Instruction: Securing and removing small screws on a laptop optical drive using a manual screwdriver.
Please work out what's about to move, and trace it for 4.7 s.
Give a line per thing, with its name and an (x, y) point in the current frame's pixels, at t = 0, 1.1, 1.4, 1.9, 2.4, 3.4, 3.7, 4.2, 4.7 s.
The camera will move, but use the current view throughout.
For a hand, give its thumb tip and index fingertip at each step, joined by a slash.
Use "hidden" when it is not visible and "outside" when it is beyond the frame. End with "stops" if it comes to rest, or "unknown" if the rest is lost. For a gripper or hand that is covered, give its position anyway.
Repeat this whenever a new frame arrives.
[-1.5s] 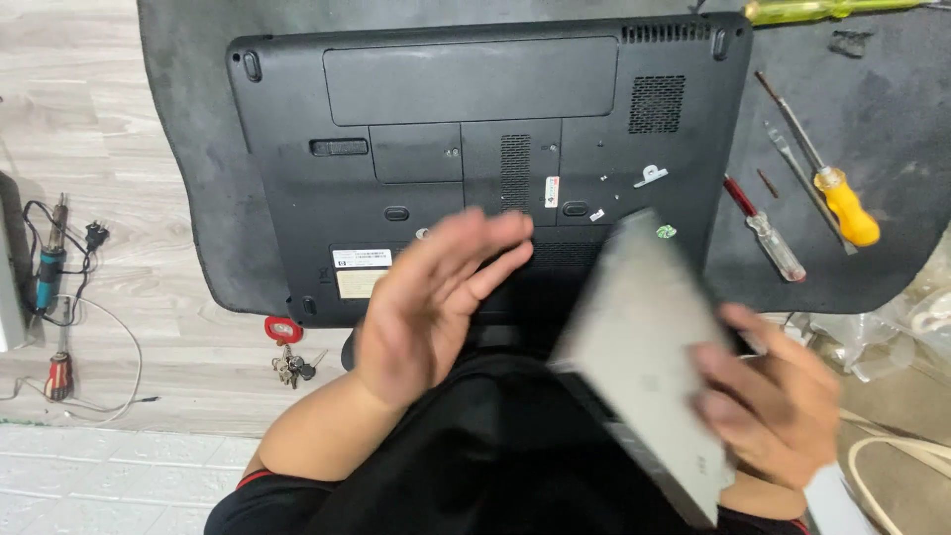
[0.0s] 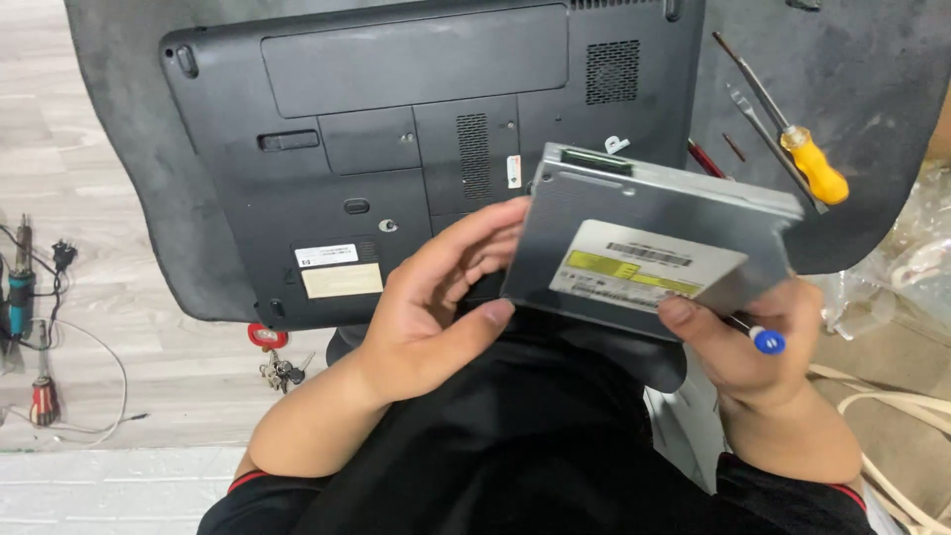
silver laptop optical drive: (646, 250) (366, 244) (406, 224) (381, 222) (461, 211) (395, 199) (432, 244) (421, 214) (417, 194)
black precision screwdriver with blue cap: (750, 330) (762, 225) (748, 219) (741, 226) (757, 239) (695, 252) (694, 239) (632, 242) (577, 261)
left hand: (504, 302)/(512, 207) (307, 250)/(259, 150) (354, 240)/(287, 136) (370, 321)/(338, 180) (449, 290)/(428, 211) (476, 279)/(379, 148) (420, 317)/(454, 187) (501, 324)/(468, 182) (491, 276)/(495, 180)
right hand: (672, 302)/(679, 267) (738, 246)/(736, 213) (752, 223)/(730, 212) (757, 214)/(751, 207) (791, 233)/(771, 227) (724, 240)/(729, 213) (736, 229)/(747, 196) (636, 247)/(664, 216) (599, 290)/(612, 271)

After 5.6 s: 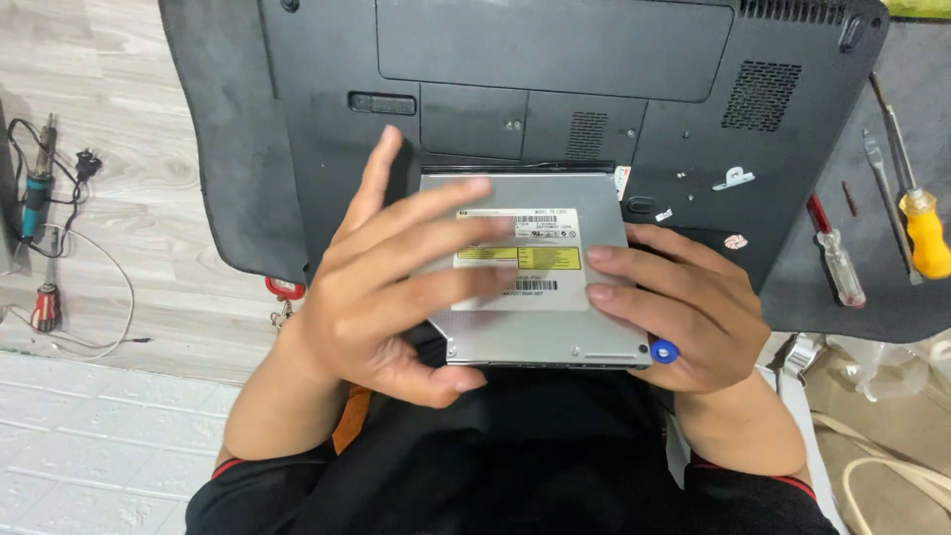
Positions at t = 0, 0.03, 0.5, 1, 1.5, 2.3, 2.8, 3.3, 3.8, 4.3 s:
silver laptop optical drive: (529, 265) (528, 265) (528, 266) (529, 271) (493, 287) (572, 466) (558, 450) (556, 440) (568, 422) (568, 417)
black precision screwdriver with blue cap: (661, 351) (663, 350) (669, 346) (663, 354) (620, 409) (649, 533) (583, 463) (584, 454) (615, 498) (603, 500)
left hand: (479, 385)/(505, 284) (479, 389)/(502, 298) (468, 357)/(488, 335) (458, 350)/(474, 343) (453, 329)/(411, 306) outside/(603, 450) (553, 525)/(590, 418) (517, 493)/(589, 352) (538, 497)/(598, 350) (554, 482)/(599, 354)
right hand: (610, 349)/(602, 287) (614, 361)/(604, 287) (601, 348)/(608, 287) (609, 381)/(605, 293) (572, 393)/(562, 326) (612, 484)/(585, 487) (568, 467)/(577, 432) (566, 482)/(576, 423) (580, 488)/(570, 460) (533, 494)/(567, 459)

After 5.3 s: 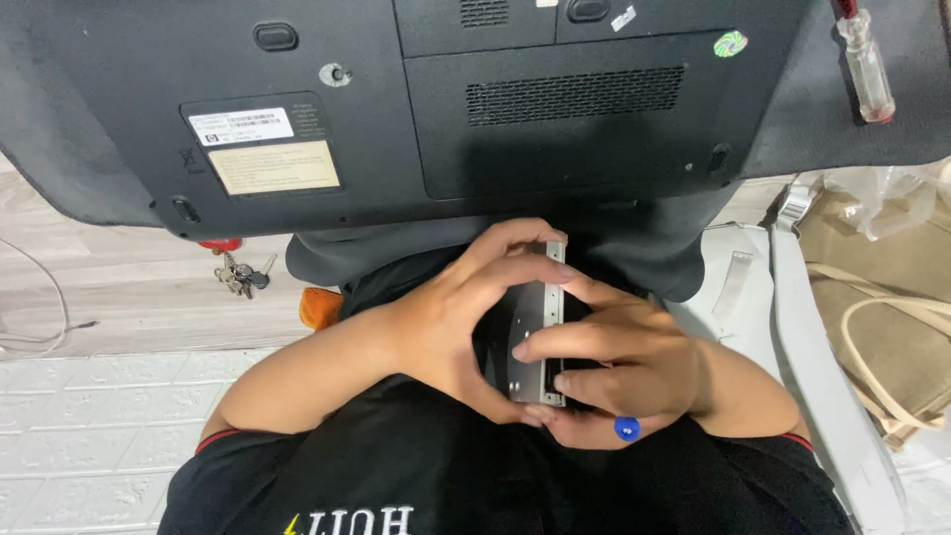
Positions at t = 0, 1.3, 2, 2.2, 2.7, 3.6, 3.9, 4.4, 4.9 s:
silver laptop optical drive: (538, 324) (450, 367) (465, 357) (432, 375) (521, 432) (529, 363) (544, 351) (605, 359) (596, 329)
black precision screwdriver with blue cap: (627, 428) hidden outside outside (589, 496) (543, 442) (572, 477) (679, 468) (663, 429)
left hand: (528, 428)/(564, 269) (353, 378)/(444, 229) outside/(283, 147) outside/(433, 90) (461, 512)/(577, 164) (537, 350)/(570, 263) (552, 320)/(582, 268) (561, 462)/(588, 292) (571, 419)/(599, 364)
right hand: (540, 412)/(572, 389) (556, 424)/(523, 463) (547, 513)/(538, 472) (603, 443)/(547, 462) outside/(500, 395) (491, 464)/(537, 395) (503, 443)/(540, 423) (575, 468)/(580, 437) (598, 383)/(603, 382)

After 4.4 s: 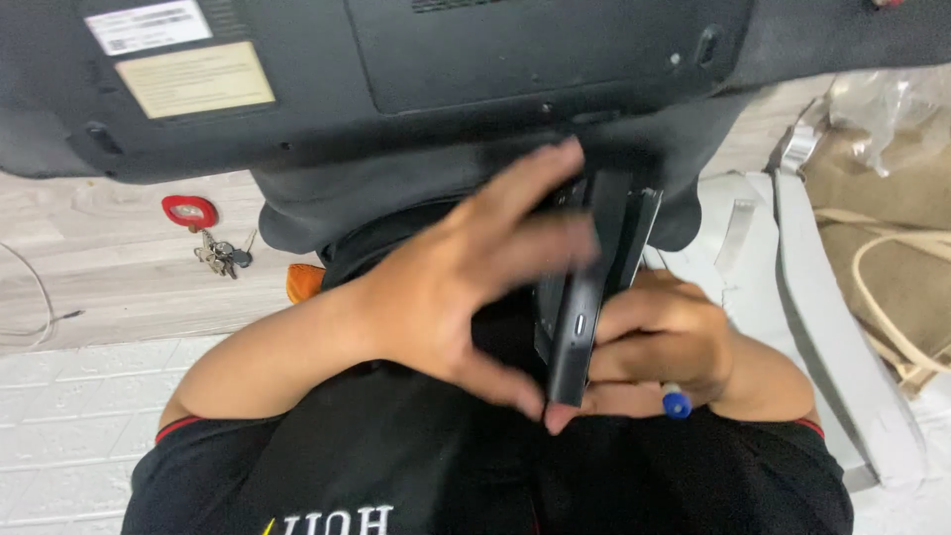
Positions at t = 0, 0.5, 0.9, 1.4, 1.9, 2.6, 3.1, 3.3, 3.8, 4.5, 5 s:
silver laptop optical drive: (588, 290) (575, 253) (556, 264) (587, 289) (570, 337) (564, 347) (549, 341) (550, 314) (509, 257) (505, 247) (493, 272)
black precision screwdriver with blue cap: (675, 401) (653, 354) (743, 342) (723, 423) (734, 428) (680, 378) (666, 342) (710, 305) (656, 320) (685, 337) (687, 347)
left hand: (546, 403)/(563, 210) (554, 355)/(581, 292) (544, 349)/(577, 275) (539, 384)/(545, 338) (507, 363)/(506, 337) (499, 350)/(537, 318) (528, 366)/(523, 353) (527, 379)/(590, 266) (437, 246)/(575, 147) (364, 222)/(581, 102) (322, 278)/(541, 136)
right hand: (563, 411)/(567, 377) (579, 310)/(587, 312) (599, 323)/(654, 246) (672, 398)/(617, 316) (612, 368)/(592, 318) (566, 363)/(554, 317) (559, 389)/(567, 315) (559, 349)/(585, 278) (518, 332)/(611, 209) (548, 370)/(664, 252) (547, 376)/(663, 258)

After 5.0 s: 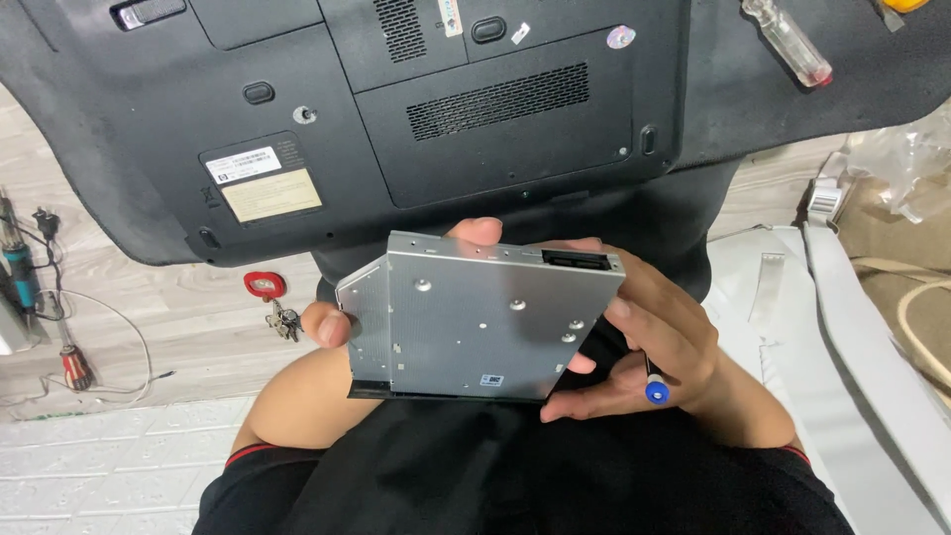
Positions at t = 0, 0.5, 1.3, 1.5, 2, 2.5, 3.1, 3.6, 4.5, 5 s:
silver laptop optical drive: (478, 317) (520, 302) (532, 302) (537, 303) (524, 300) (482, 267) (478, 287) (468, 276) (394, 270) (398, 256)
black precision screwdriver with blue cap: (654, 382) (690, 344) (667, 449) (685, 437) (681, 429) (633, 414) (603, 311) (593, 339) (566, 431) (616, 488)
left hand: (348, 321)/(507, 212) (401, 331)/(477, 263) (432, 329)/(458, 147) (424, 305)/(464, 154) (391, 189)/(431, 148) (355, 169)/(408, 139) (345, 172)/(455, 138) (348, 176)/(458, 155) (426, 385)/(241, 167) (423, 384)/(254, 151)
right hand: (542, 413)/(614, 302) (590, 350)/(594, 287) (613, 347)/(588, 380) (620, 345)/(597, 368) (606, 352)/(594, 371) (542, 403)/(543, 337) (534, 430)/(541, 250) (539, 417)/(535, 256) (524, 373)/(472, 333) (514, 380)/(471, 406)

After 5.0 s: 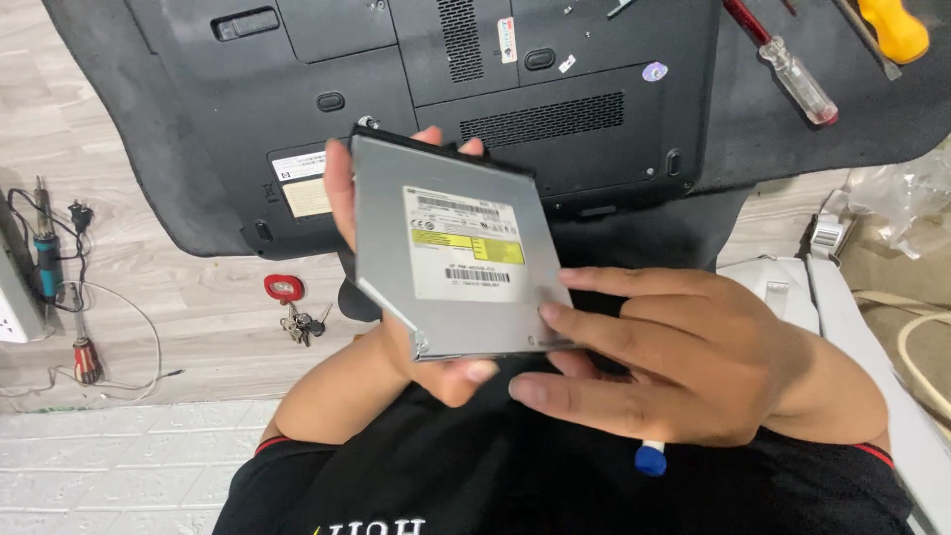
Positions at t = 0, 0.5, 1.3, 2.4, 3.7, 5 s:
silver laptop optical drive: (458, 245) (474, 265) (486, 288) (497, 285) (508, 313) (323, 145)
black precision screwdriver with blue cap: (651, 456) (629, 484) (668, 378) (619, 474) (740, 260) (663, 356)
labelled metal drive cover plate: hidden hidden hidden hidden (635, 365) (565, 287)
left hand: (473, 362)/(333, 150) (497, 379)/(429, 239) (427, 380)/(431, 127) (423, 295)/(465, 143) (465, 440)/(559, 328) (255, 135)/(204, 91)
right hand: (555, 362)/(518, 382) (549, 430)/(513, 388) (559, 376)/(546, 299) (590, 421)/(533, 357) (718, 293)/(656, 297) (603, 280)/(578, 314)

